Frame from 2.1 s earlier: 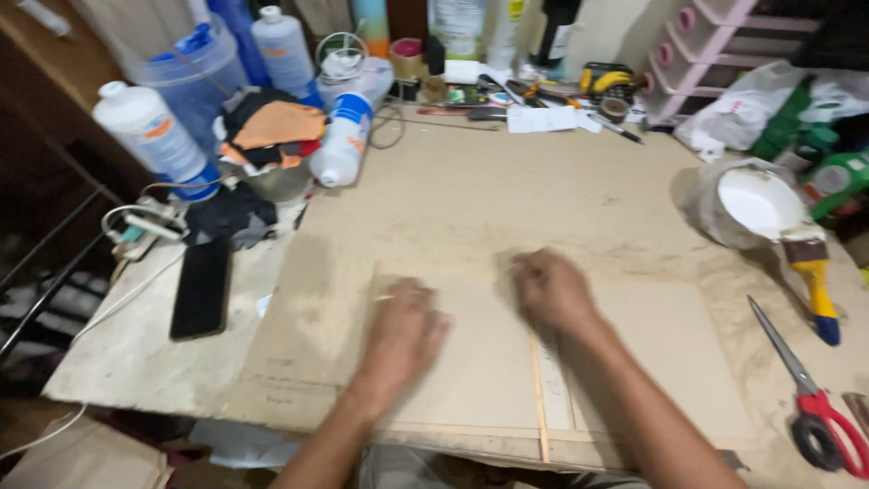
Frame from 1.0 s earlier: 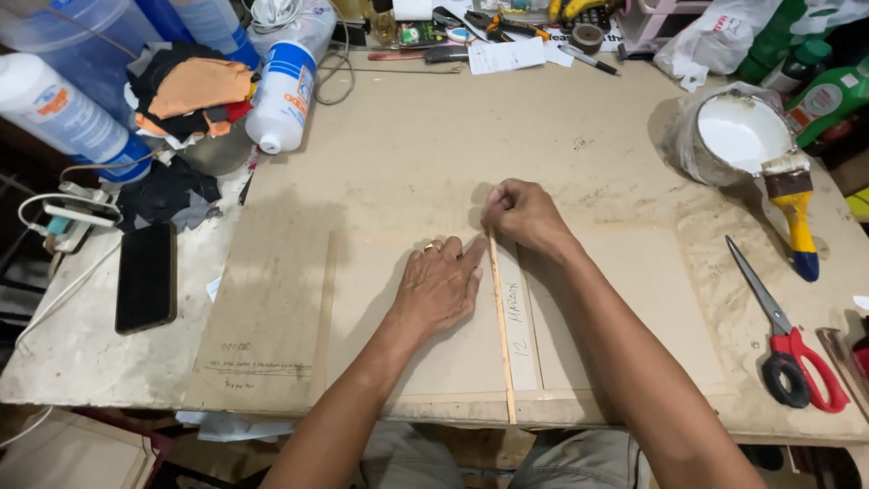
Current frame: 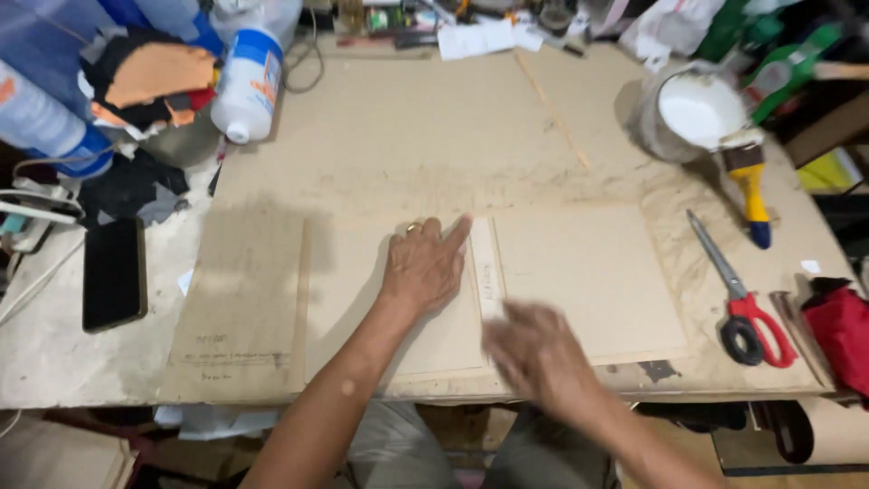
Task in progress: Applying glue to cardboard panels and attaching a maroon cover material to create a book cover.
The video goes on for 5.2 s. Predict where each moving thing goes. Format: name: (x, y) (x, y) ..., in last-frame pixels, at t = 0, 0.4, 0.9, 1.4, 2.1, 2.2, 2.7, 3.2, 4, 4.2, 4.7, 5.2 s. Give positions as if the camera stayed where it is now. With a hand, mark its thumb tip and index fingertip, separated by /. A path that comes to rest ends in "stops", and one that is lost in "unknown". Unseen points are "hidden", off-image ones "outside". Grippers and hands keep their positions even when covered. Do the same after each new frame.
maroon book cover with cardboard panels: (489, 288) (487, 291) (484, 332) (467, 311) (486, 294) stops
red and black cloth: (842, 333) (842, 333) (842, 333) (842, 333) (854, 308) outside (585, 301) (639, 329) (556, 244) (511, 300) (485, 247) (424, 216)
left hand: (458, 247)/(461, 214) (436, 380)/(401, 321) (297, 423)/(319, 404) (250, 208)/(239, 200) (465, 325)/(453, 269) (467, 332)/(454, 275) (473, 331)/(456, 275) (469, 333)/(450, 276) (423, 348)/(392, 290) (348, 362)/(305, 316) (327, 369)/(302, 336) (321, 369)/(296, 340)
right hand: (492, 343)/(487, 333) (614, 336)/(628, 298) (667, 422)/(650, 376) (717, 207)/(719, 228) outside/(860, 295) outside (544, 299)/(552, 311) (602, 301)/(614, 319) (504, 254)/(514, 270) (468, 313)/(479, 325) (438, 263)/(457, 275) (362, 226)/(382, 238)

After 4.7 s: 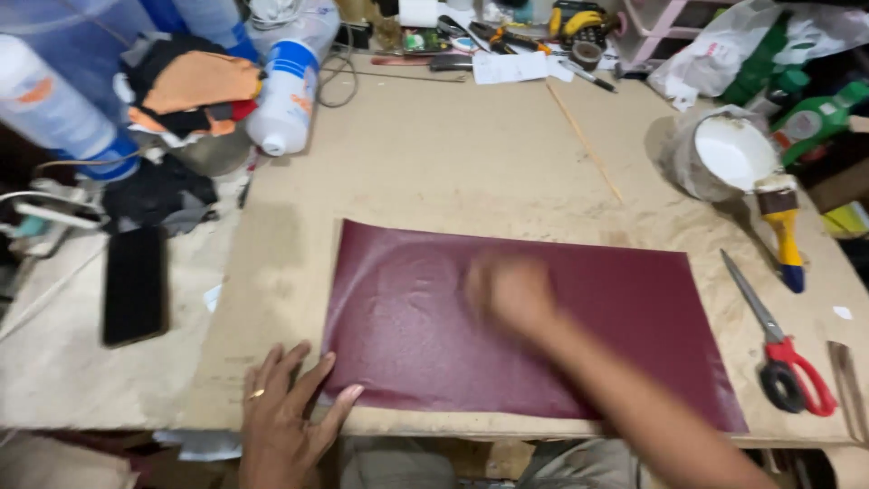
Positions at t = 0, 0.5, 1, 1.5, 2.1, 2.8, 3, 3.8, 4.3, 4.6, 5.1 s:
red and black cloth: (516, 278) (452, 244) (396, 330) (399, 231) (389, 341) (396, 305) (405, 225) (398, 300) (502, 250) (519, 354) (518, 283)
left hand: (356, 398)/(333, 362) (352, 399)/(328, 367) (325, 391)/(325, 364) (328, 393)/(327, 375) (311, 395)/(322, 378) (334, 394)/(326, 376) (336, 392)/(325, 376) (334, 396)/(324, 380) (336, 394)/(319, 380) (344, 389)/(315, 377) (345, 377)/(317, 365)
right hand: (471, 293)/(488, 305) (396, 250)/(413, 263) (339, 356)/(364, 350) (340, 234)/(359, 246) (339, 364)/(365, 364) (339, 319)/(356, 331) (345, 214)/(363, 224) (361, 298)/(373, 301) (449, 266)/(466, 275) (460, 375)/(485, 390) (474, 288)/(486, 306)

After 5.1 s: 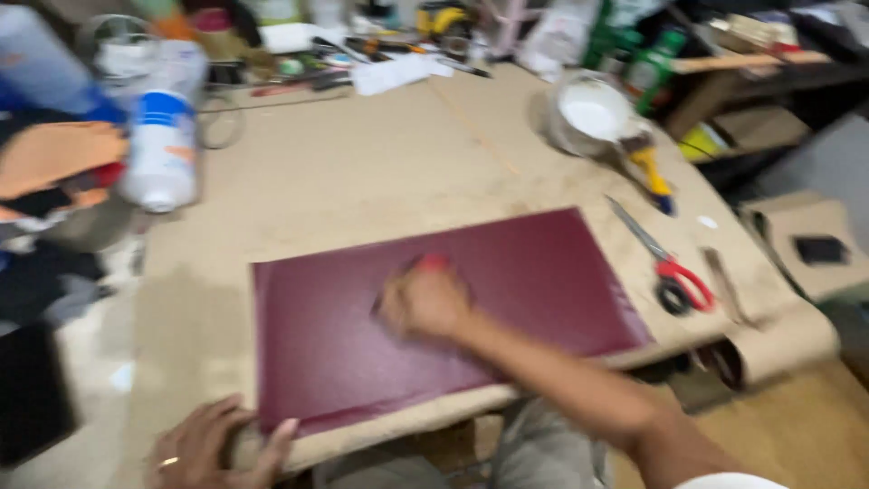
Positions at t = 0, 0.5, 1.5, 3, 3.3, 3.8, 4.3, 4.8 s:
red and black cloth: (430, 274) (745, 224) (726, 251) stops
flat brown burnishing tool: (724, 285) (724, 285) (723, 303) (506, 358) (517, 356) (534, 352) (508, 358) (482, 364)
left hand: (283, 415)/(249, 414) (362, 384)/(341, 366) (432, 259)/(419, 251) (427, 355)/(421, 306) (458, 358)/(421, 306) (472, 376)/(422, 304) (475, 376)/(417, 306) (452, 380)/(382, 310)
right hand: (393, 291)/(410, 304) (740, 219)/(738, 213) (729, 309)/(728, 296) (530, 358)/(516, 354) (557, 334)/(537, 328) (559, 350)/(534, 328) (565, 225)/(552, 225) (542, 261)/(518, 252)

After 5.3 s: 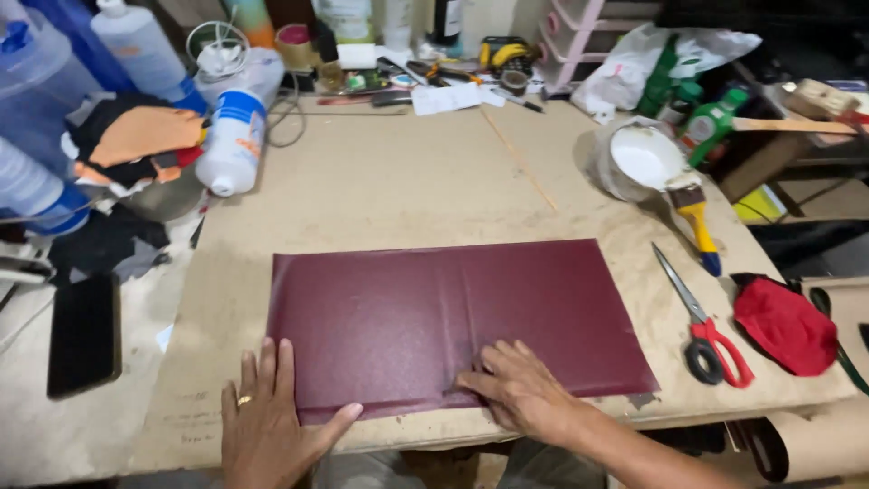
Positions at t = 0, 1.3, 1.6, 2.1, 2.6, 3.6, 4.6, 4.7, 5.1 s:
flat brown burnishing tool: (467, 382) (567, 318) (490, 339) (404, 274) (386, 311) (348, 322) (341, 327) (338, 412) (341, 351)
left hand: (362, 404)/(287, 336) (538, 449)/(512, 366) (359, 411)/(319, 345) (336, 415)/(301, 357) (321, 410)/(299, 364) (319, 410)/(296, 362) (325, 415)/(297, 364) (329, 426)/(297, 361) (315, 404)/(295, 359)
right hand: (468, 361)/(475, 373) (575, 329)/(555, 314) (499, 343)/(475, 335) (407, 281)/(396, 284) (386, 319)/(366, 317) (362, 341)/(347, 329) (351, 339)/(330, 327) (361, 408)/(339, 391) (343, 360)/(327, 351)

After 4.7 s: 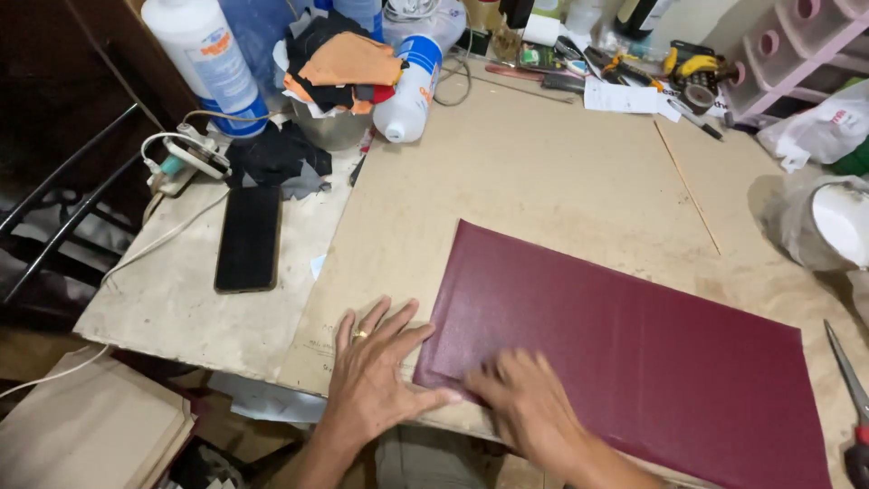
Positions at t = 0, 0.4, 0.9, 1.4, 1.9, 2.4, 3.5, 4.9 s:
maroon book cover with cardboard panels: (625, 360) (625, 360) (625, 360) (655, 326) (647, 325) (658, 327) (667, 372) (667, 372)
flat brown burnishing tool: (464, 387) (479, 328) (462, 332) (473, 335) (569, 332) (584, 342) (480, 215) (659, 459)
left hand: (462, 400)/(434, 324) (455, 374)/(436, 322) (453, 390)/(434, 324) (446, 366)/(428, 313) (436, 336)/(441, 327) (443, 280)/(437, 276) (452, 377)/(443, 341) (449, 329)/(421, 291)
right hand: (488, 390)/(468, 366) (480, 338)/(465, 324) (470, 337)/(458, 323) (485, 341)/(466, 327) (578, 347)/(569, 319) (589, 356)/(582, 330) (500, 232)/(484, 233) (674, 469)/(660, 445)

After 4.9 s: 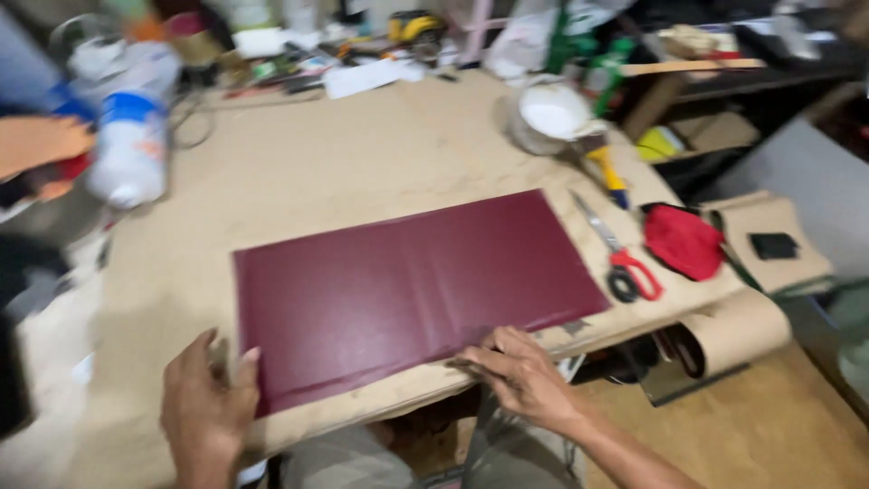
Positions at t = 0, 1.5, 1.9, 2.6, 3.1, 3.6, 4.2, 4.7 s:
flat brown burnishing tool: (464, 363) (485, 323) (517, 222) (488, 234) (450, 294) (404, 304) (400, 366) (446, 306)
left hand: (254, 352)/(214, 331) (445, 353)/(382, 290) (441, 355)/(363, 289) (429, 363)/(334, 299) (422, 367)/(320, 299) (407, 366)/(295, 299) (347, 346)/(302, 306) (394, 332)/(390, 283)
right hand: (477, 364)/(461, 351) (511, 338)/(493, 311) (524, 232)/(511, 225) (499, 237)/(486, 242) (468, 281)/(449, 284) (410, 291)/(387, 290) (418, 368)/(392, 367) (514, 329)/(502, 309)

